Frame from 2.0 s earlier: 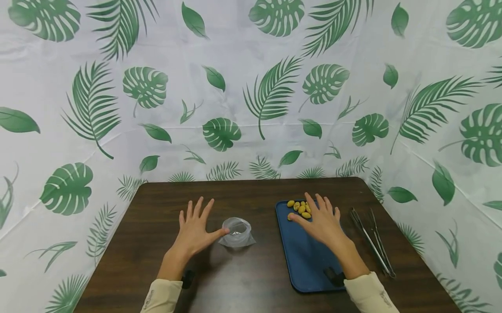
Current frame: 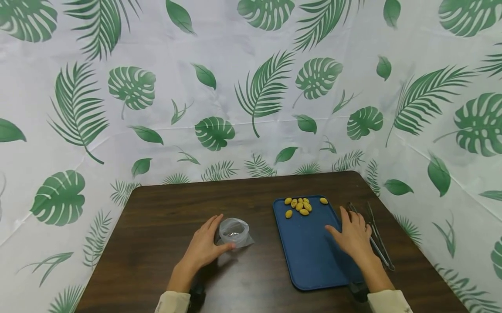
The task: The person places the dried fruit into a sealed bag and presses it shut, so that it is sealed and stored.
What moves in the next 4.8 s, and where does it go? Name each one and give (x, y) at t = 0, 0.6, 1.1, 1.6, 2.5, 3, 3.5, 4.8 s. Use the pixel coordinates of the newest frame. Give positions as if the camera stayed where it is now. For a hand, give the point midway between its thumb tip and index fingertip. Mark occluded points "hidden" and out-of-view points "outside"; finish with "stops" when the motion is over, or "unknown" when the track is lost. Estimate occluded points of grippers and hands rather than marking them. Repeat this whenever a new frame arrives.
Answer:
metal tongs: (374, 237) (374, 237) (374, 237) (374, 237) (370, 234) (370, 233) (367, 231) (357, 226)
right hand: (337, 217) (349, 219) (360, 222) (367, 224) (373, 225) (374, 225) (371, 224) (357, 220)

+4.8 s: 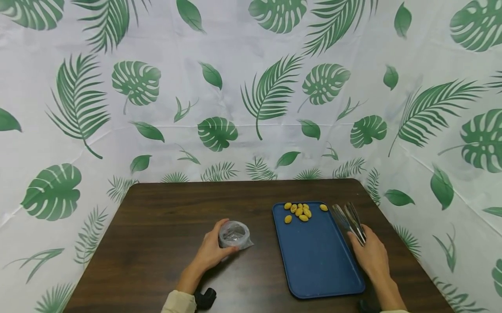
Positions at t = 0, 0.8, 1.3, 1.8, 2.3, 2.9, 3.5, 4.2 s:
metal tongs: (358, 235) (352, 232) (345, 232) (336, 232) (334, 231) (332, 232) (330, 230) (329, 227)
right hand: (358, 228) (350, 226) (342, 226) (334, 227) (332, 227) (330, 228) (328, 226) (328, 223)

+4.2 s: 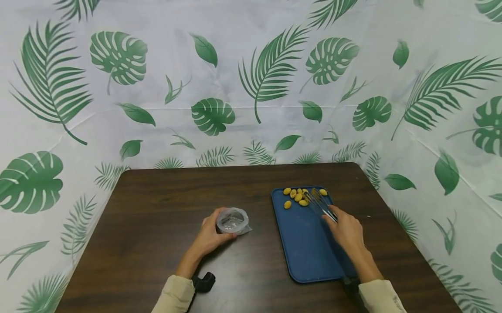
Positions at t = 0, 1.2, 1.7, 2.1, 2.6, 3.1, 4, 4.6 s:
metal tongs: (329, 215) (334, 220) (334, 220) (330, 218) (324, 217) (320, 218) (304, 222) (295, 223)
yellow dried fruit: (307, 197) (307, 198) (305, 194) (301, 192) (295, 192) (291, 194) (273, 200) (263, 204)
right hand: (328, 211) (332, 216) (330, 216) (329, 216) (324, 216) (320, 217) (304, 221) (295, 223)

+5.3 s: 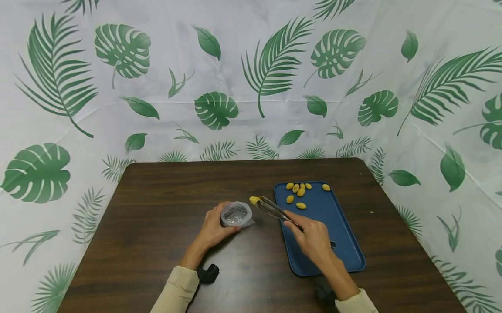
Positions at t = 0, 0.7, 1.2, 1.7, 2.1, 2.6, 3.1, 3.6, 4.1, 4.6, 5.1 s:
metal tongs: (286, 219) (276, 219) (271, 219) (268, 222) (277, 220) (298, 218) (307, 217) (314, 219) (316, 219) (321, 219) (324, 222)
yellow dried fruit: (255, 200) (243, 203) (239, 206) (235, 213) stops
right hand: (287, 218) (276, 219) (271, 219) (267, 221) (276, 218) (295, 216) (307, 216) (314, 218) (317, 218) (321, 220) (324, 221)

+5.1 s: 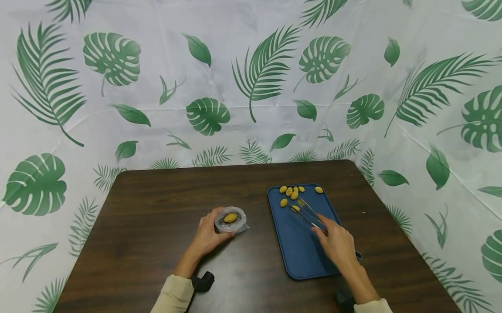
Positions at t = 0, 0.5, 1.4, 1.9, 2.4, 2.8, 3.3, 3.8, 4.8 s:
metal tongs: (317, 223) (316, 224) (320, 225) (320, 222) (317, 221) (313, 223) (310, 221) (303, 222) (290, 223)
yellow dried fruit: (296, 208) (296, 208) (298, 207) (297, 202) (292, 202) (286, 203) (283, 202) (277, 205) (263, 208)
right hand: (317, 222) (317, 222) (318, 222) (317, 219) (315, 218) (311, 220) (308, 219) (302, 219) (289, 222)

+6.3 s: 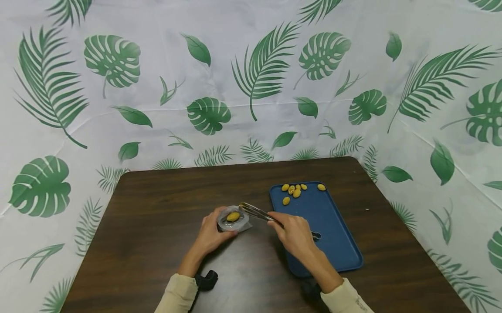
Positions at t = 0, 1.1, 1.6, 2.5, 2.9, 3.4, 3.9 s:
metal tongs: (271, 219) (275, 212) (288, 213) (304, 213) (310, 211) (318, 211) (324, 211)
yellow dried fruit: (243, 207) (231, 224) stops
right hand: (270, 219) (274, 211) (287, 212) (303, 211) (310, 209) (316, 208) (323, 208)

